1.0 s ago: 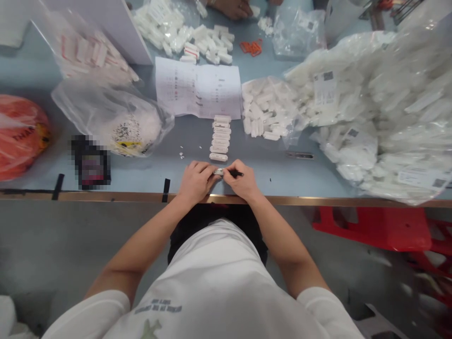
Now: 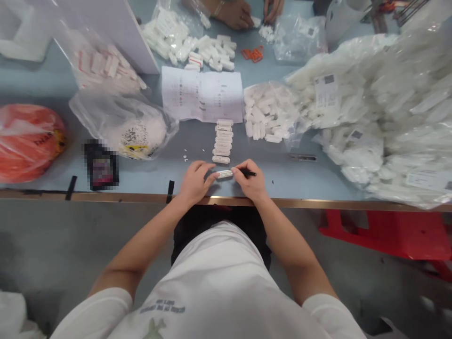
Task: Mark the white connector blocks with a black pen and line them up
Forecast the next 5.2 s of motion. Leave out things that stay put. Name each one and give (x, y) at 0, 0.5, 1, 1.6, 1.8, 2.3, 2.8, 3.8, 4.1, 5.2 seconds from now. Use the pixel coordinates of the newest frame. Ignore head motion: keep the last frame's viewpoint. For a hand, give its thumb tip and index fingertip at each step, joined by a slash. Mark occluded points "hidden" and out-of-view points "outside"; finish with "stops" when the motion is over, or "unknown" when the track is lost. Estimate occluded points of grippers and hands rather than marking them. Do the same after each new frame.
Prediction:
black pen: (246, 171) (248, 168) (234, 174) (232, 174) (232, 174) (232, 174) (241, 172) (238, 170) (237, 171) (229, 171)
left hand: (217, 172)/(214, 165) (203, 151)/(202, 153) (210, 172)/(213, 171) (216, 171)/(217, 172) (217, 171)/(218, 174) (217, 173)/(219, 175) (218, 178)/(216, 165) (222, 177)/(219, 170) stops
right hand: (232, 168)/(235, 172) (238, 164)/(236, 163) (230, 174)/(223, 164) (228, 174)/(223, 164) (228, 174)/(222, 164) (228, 174)/(222, 165) (233, 170)/(230, 161) (228, 171)/(227, 171) (227, 171)/(226, 172) (221, 171)/(221, 173)

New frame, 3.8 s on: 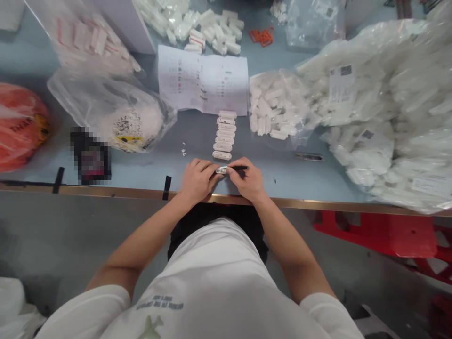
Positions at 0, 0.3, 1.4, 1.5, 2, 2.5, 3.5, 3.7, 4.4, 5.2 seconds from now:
black pen: (239, 169) (238, 170) (230, 168) (234, 166) (244, 165) (243, 165) (229, 172) (229, 172) (230, 172) (241, 170)
left hand: (222, 175)/(219, 167) (222, 175)/(219, 167) (221, 174)/(220, 168) (221, 174)/(219, 169) (220, 174)/(215, 164) (183, 143)/(182, 144) (214, 167)/(215, 167) (215, 167)/(215, 167) (214, 166)/(215, 167) (217, 172)/(215, 160)
right hand: (229, 169)/(228, 168) (228, 169)/(227, 170) (222, 168)/(221, 170) (223, 167)/(222, 168) (233, 164)/(231, 165) (234, 164)/(232, 163) (226, 171)/(220, 163) (226, 171)/(220, 163) (226, 171)/(220, 163) (233, 167)/(231, 158)

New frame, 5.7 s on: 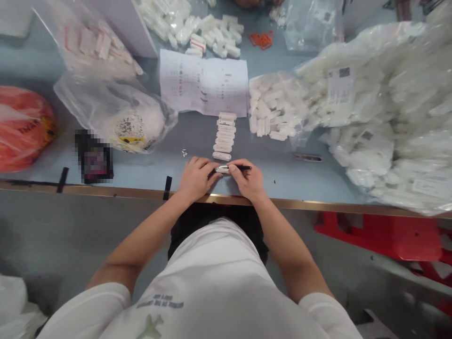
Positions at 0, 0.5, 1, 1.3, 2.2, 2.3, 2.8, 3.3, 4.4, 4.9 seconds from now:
black pen: (242, 168) (239, 168) (238, 168) (232, 167) (261, 154) (266, 153) (259, 160) (260, 160) (216, 175) (243, 164)
left hand: (221, 173)/(218, 166) (222, 174)/(219, 167) (222, 173)/(219, 167) (222, 173)/(219, 168) (220, 172)/(217, 165) (220, 173)/(217, 165) (185, 159)/(191, 149) (179, 158)/(185, 158) (226, 156)/(220, 158) (212, 163)/(207, 161)
right hand: (230, 165)/(228, 166) (228, 166)/(225, 167) (226, 166)/(224, 168) (222, 165)/(222, 168) (254, 152)/(246, 152) (261, 147)/(254, 143) (254, 155)/(249, 153) (256, 156)/(249, 154) (218, 165)/(217, 166) (238, 163)/(234, 158)

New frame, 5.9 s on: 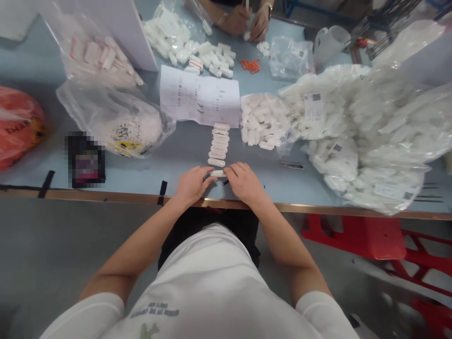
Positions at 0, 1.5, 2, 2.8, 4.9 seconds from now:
black pen: (226, 183) (229, 189) (249, 179) (252, 174) (252, 170)
right hand: (229, 173)/(225, 175) (230, 180)/(223, 174) (244, 176)/(239, 173) (242, 168)/(239, 168) (240, 166)/(241, 167)

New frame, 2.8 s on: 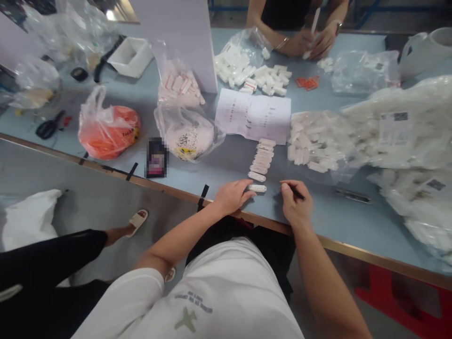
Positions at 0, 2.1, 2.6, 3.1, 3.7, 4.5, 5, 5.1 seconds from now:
black pen: (297, 193) (297, 189) (286, 188) (287, 188) (284, 189) (284, 187) (294, 187) (291, 193)
right hand: (286, 184)/(281, 184) (284, 182)/(284, 183) (274, 182)/(274, 187) (274, 182)/(274, 188) (271, 184)/(271, 189) (273, 183)/(271, 187) (283, 183)/(278, 188) (283, 185)/(275, 185)

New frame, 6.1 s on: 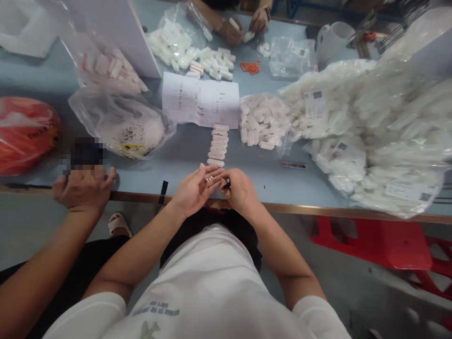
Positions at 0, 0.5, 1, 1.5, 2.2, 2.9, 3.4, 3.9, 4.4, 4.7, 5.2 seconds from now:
black pen: (227, 184) (242, 174) (230, 179) (225, 184) (247, 170) (243, 172) (239, 172) (236, 172) (242, 176) (236, 183) (221, 194)
left hand: (204, 163)/(217, 169) (209, 174)/(207, 173) (215, 180)/(213, 173) (216, 180)/(213, 173) (216, 180)/(213, 174) (216, 180)/(213, 174) (216, 180)/(213, 175) (216, 180)/(213, 175) (202, 174)/(205, 169) (205, 176)/(207, 171) (214, 177)/(215, 176)
right hand: (223, 183)/(220, 182) (232, 172)/(231, 171) (228, 175)/(222, 176) (226, 179)/(223, 177) (238, 166)/(232, 171) (229, 169)/(230, 174) (226, 169)/(226, 175) (224, 170)/(225, 175) (234, 171)/(229, 173) (227, 175)/(222, 175) (219, 185)/(212, 180)

